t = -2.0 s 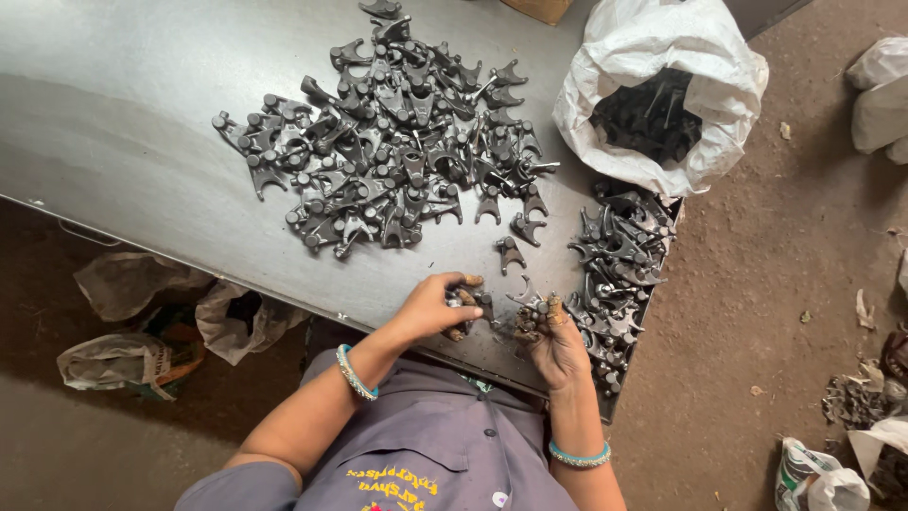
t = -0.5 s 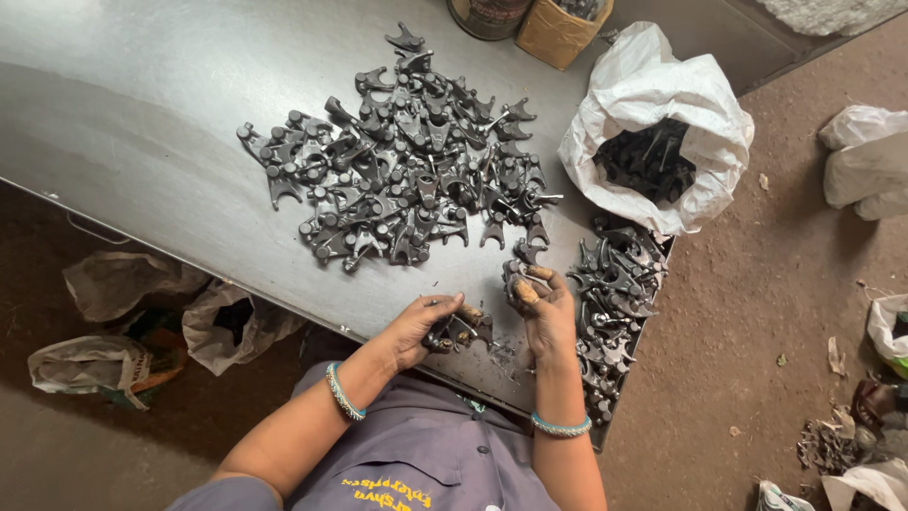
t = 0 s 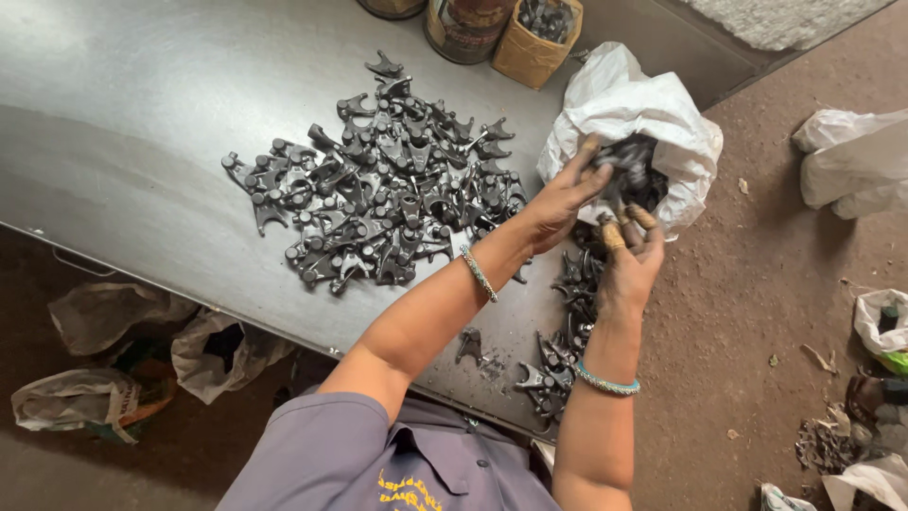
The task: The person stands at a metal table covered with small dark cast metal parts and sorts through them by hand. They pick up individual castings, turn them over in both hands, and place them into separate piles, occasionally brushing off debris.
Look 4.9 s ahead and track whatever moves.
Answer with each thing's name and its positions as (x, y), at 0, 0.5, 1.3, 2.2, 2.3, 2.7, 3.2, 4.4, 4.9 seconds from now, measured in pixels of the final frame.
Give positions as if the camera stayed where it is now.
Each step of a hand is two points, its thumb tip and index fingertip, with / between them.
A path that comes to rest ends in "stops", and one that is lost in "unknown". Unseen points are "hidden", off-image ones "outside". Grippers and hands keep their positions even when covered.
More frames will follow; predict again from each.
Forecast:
dark metal fork casting: (519, 270) (510, 280) (495, 335) hidden hidden hidden hidden hidden hidden
dark metal fork casting: (470, 345) (470, 345) (470, 345) (466, 343) (482, 339) (495, 343) (500, 352) hidden hidden
handful of dark metal fork castings: hidden hidden hidden hidden hidden hidden hidden (416, 331) (436, 328)
dark metal fork casting: hidden hidden hidden hidden hidden hidden hidden (498, 327) (512, 348)
left hand: (612, 171)/(604, 138) (462, 293)/(454, 245) (473, 323)/(470, 330) (307, 263)/(263, 226) (310, 262)/(278, 235) (353, 283)/(330, 260) (439, 307)/(420, 283) (439, 347)/(438, 331) (454, 338)/(457, 328)
right hand: (604, 229)/(626, 210) (493, 291)/(500, 268) (512, 334)/(500, 330) (452, 348)/(465, 328) (462, 347)/(475, 325) (510, 351)/(513, 318) (518, 363)/(521, 332) (485, 339)/(506, 307) (530, 354)/(523, 344)

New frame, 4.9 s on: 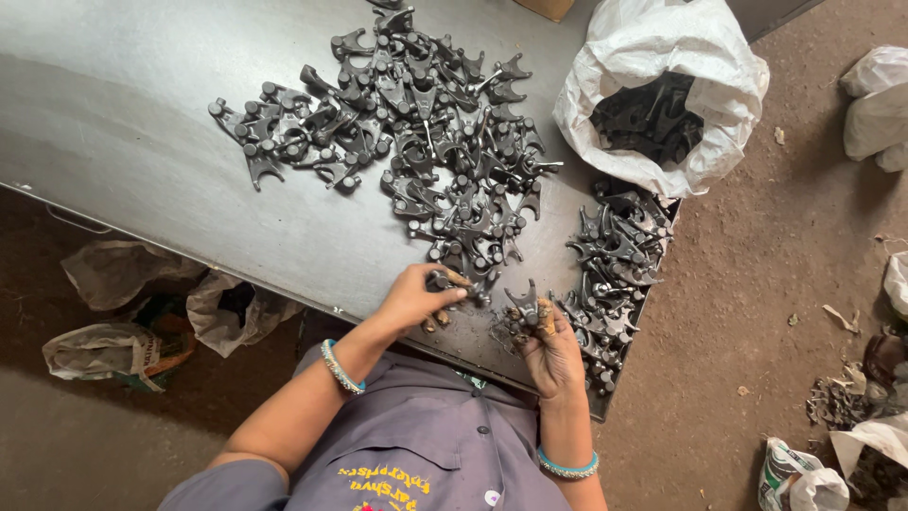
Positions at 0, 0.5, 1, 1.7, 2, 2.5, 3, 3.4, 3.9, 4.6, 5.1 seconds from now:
handful of dark metal fork castings: (444, 285) (452, 306) (426, 292) (473, 294) (644, 132) hidden hidden hidden hidden hidden hidden
dark metal fork casting: hidden hidden (521, 293) (618, 304) (662, 247) hidden hidden hidden hidden hidden hidden
dark metal fork casting: hidden hidden hidden hidden hidden hidden (505, 301) (513, 306) (467, 287) hidden hidden
handful of dark metal fork castings: hidden hidden hidden hidden hidden hidden hidden hidden hidden (459, 297) (464, 315)
left hand: (463, 296)/(466, 285) (451, 260)/(481, 291) (443, 278)/(447, 272) (488, 268)/(494, 270) (645, 77)/(668, 98) (475, 218)/(484, 192) (441, 281)/(442, 252) (464, 306)/(471, 281) (458, 277)/(462, 288) (468, 315)/(450, 297) (465, 267)/(483, 294)
right hand: (541, 312)/(534, 302) (495, 316)/(511, 289) (519, 313)/(541, 288) (589, 296)/(604, 285) (647, 242)/(660, 229) (463, 298)/(503, 253) (511, 314)/(522, 292) (541, 307)/(525, 298) (485, 286)/(491, 265) (499, 318)/(514, 290) (493, 301)/(497, 281)

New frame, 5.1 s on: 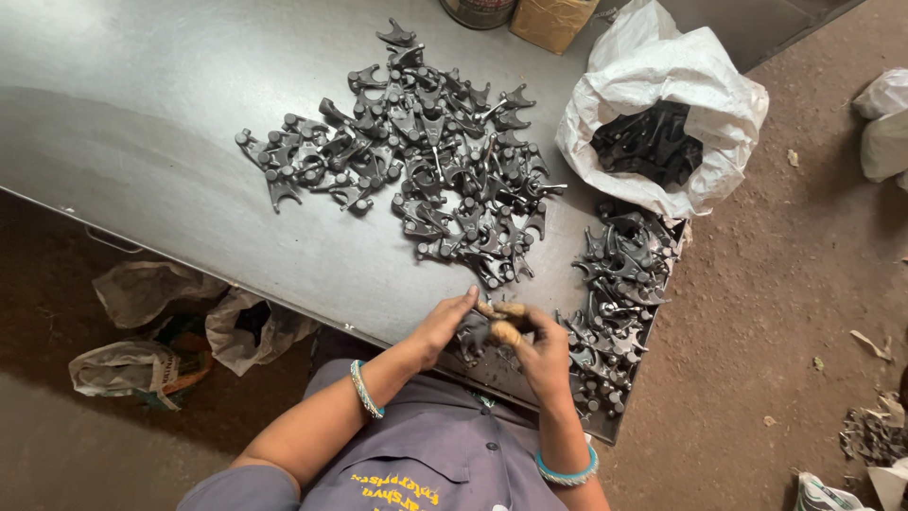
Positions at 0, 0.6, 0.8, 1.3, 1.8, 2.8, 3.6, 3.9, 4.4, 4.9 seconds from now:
handful of dark metal fork castings: (472, 335) (451, 314) (457, 319) (473, 333) hidden hidden hidden hidden hidden hidden
dark metal fork casting: hidden (529, 319) (529, 308) (511, 314) (649, 291) hidden hidden hidden hidden hidden
dark metal fork casting: hidden (494, 322) (494, 322) (494, 322) (494, 322) (522, 324) (509, 320) hidden hidden hidden
handful of dark metal fork castings: hidden hidden hidden hidden hidden hidden (473, 341) (436, 309) (400, 288) (422, 314)
dark metal fork casting: hidden hidden hidden hidden hidden (417, 260) (417, 260) (417, 260) (423, 260) (450, 282)
left hand: (473, 287)/(492, 314) (456, 279)/(463, 294) (464, 287)/(470, 305) (479, 295)/(490, 313) (421, 261)/(419, 232) (470, 320)/(473, 289) (477, 305)/(488, 318) (436, 273)/(460, 288) (407, 273)/(419, 253) (427, 298)/(441, 282)
right hand: (501, 321)/(505, 301) (517, 320)/(528, 309) (548, 308)/(547, 305) (534, 311)/(531, 307) (638, 279)/(658, 281) (536, 326)/(535, 323) (524, 325)/(522, 313) (476, 317)/(481, 299) (485, 329)/(507, 310) (489, 333)/(506, 313)

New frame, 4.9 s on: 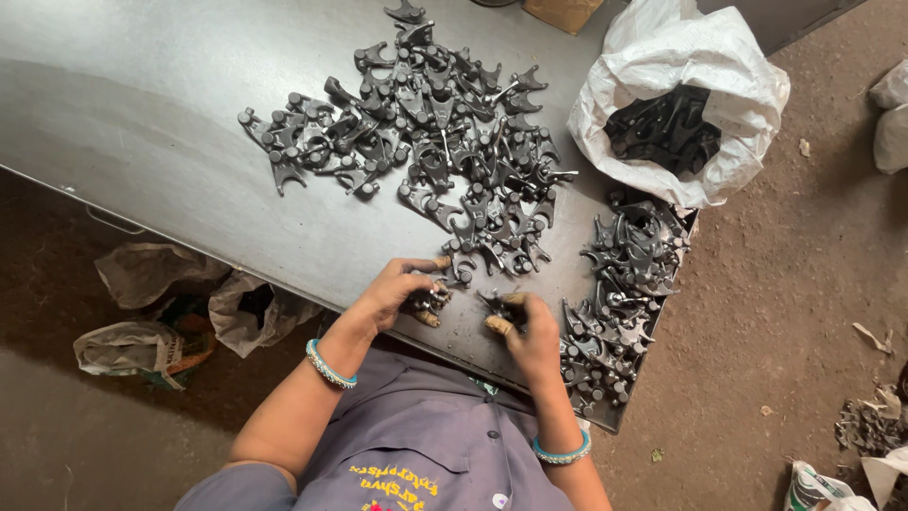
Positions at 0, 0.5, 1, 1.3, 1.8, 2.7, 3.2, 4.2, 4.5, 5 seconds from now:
handful of dark metal fork castings: (427, 299) (459, 326) (472, 338) (463, 338) (479, 326) hidden hidden hidden hidden hidden
dark metal fork casting: (455, 268) (472, 277) (472, 277) (472, 277) (472, 277) (472, 277) (472, 277) hidden hidden hidden
dark metal fork casting: (501, 305) (527, 310) (513, 318) (514, 318) (529, 319) (685, 368) (627, 337) hidden hidden hidden
dark metal fork casting: hidden hidden hidden hidden hidden hidden hidden (534, 303) (507, 310) (504, 307)
left hand: (432, 284)/(446, 268) (470, 313)/(487, 303) (491, 315)/(502, 315) (488, 307)/(496, 315) (505, 289)/(516, 308) (365, 137)/(340, 95) (325, 184)/(285, 77) (458, 272)/(421, 198) (498, 299)/(500, 279) (490, 293)/(490, 295)
right hand: (494, 320)/(512, 301) (555, 307)/(535, 303) (546, 309)/(523, 308) (543, 314)/(527, 311) (574, 319)/(547, 316) (703, 382)/(697, 378) (607, 326)/(630, 313) (509, 316)/(531, 287) (530, 323)/(545, 295) (527, 312)/(517, 300)

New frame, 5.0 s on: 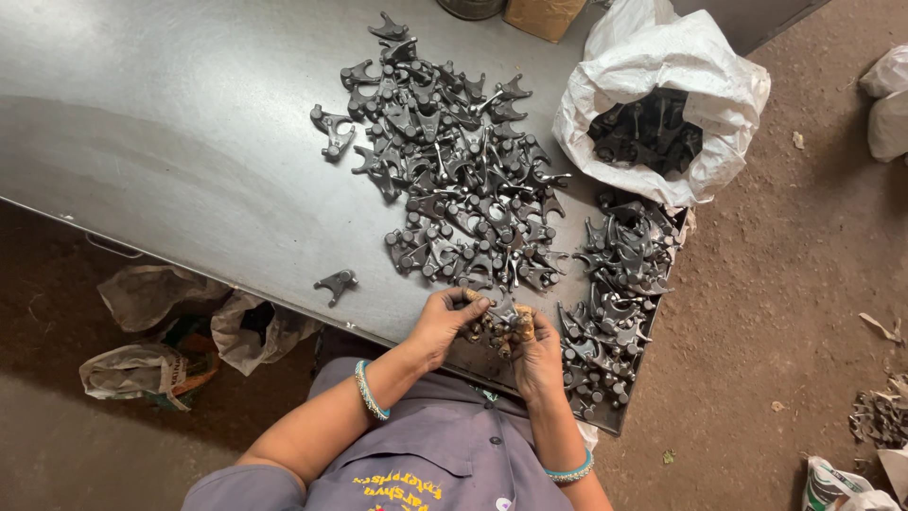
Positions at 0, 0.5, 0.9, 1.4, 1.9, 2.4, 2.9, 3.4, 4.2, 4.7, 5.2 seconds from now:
dark metal fork casting: (336, 285) (336, 285) (338, 282) (365, 230) (369, 222) stops
dark metal fork casting: hidden hidden (520, 293) (500, 316) (513, 320) (528, 316) hidden hidden hidden hidden hidden
dark metal fork casting: hidden hidden hidden (549, 265) (549, 265) (549, 265) (540, 265) (508, 318) hidden hidden hidden
handful of dark metal fork castings: hidden hidden hidden hidden hidden hidden hidden (454, 305) (461, 328) (455, 321) (442, 314)
left hand: (486, 300)/(487, 302) (442, 268)/(455, 278) (355, 301)/(319, 256) (384, 239)/(352, 219) (448, 279)/(438, 256) (479, 321)/(484, 270) (472, 304)/(473, 276) (480, 317)/(481, 293) (480, 308)/(480, 316) (456, 278)/(475, 302) (461, 287)/(463, 284)
right hand: (523, 318)/(513, 306) (531, 302)/(541, 275) (508, 299)/(524, 277) (512, 331)/(523, 304) (514, 335)/(530, 314) (637, 310)/(655, 308) (531, 279)/(543, 252) (509, 333)/(524, 306) (507, 341)/(512, 319) (508, 344)/(521, 315) (523, 329)/(537, 306)

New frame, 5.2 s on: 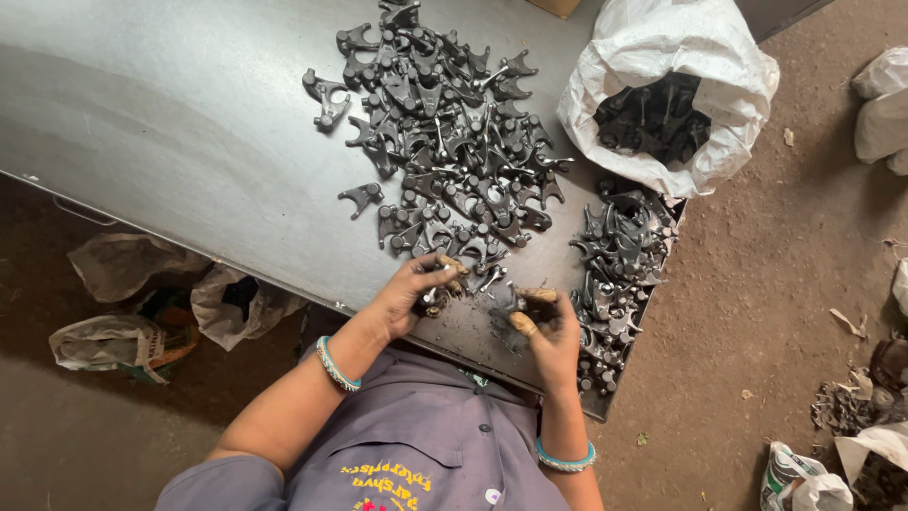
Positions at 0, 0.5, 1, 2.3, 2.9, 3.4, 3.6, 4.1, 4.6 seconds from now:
handful of dark metal fork castings: (433, 295) (449, 305) (440, 306) (460, 316) (510, 286) hidden hidden hidden hidden
dark metal fork casting: hidden hidden (490, 273) (507, 309) hidden hidden hidden hidden hidden
dark metal fork casting: hidden hidden hidden hidden hidden (478, 299) (475, 298) (497, 298) (500, 309)
left hand: (453, 269)/(455, 266) (475, 295)/(484, 284) (449, 270)/(462, 282) (480, 305)/(482, 302) (528, 255)/(531, 259) (546, 226)/(554, 196) (469, 251)/(470, 232) (485, 294)/(492, 269) (489, 295)/(485, 289)
right hand: (514, 313)/(529, 291) (547, 297)/(529, 291) (496, 296)/(495, 268) (544, 304)/(522, 297) (557, 306)/(559, 291) (489, 320)/(503, 288) (475, 313)/(480, 284) (504, 314)/(518, 292) (528, 295)/(508, 286)

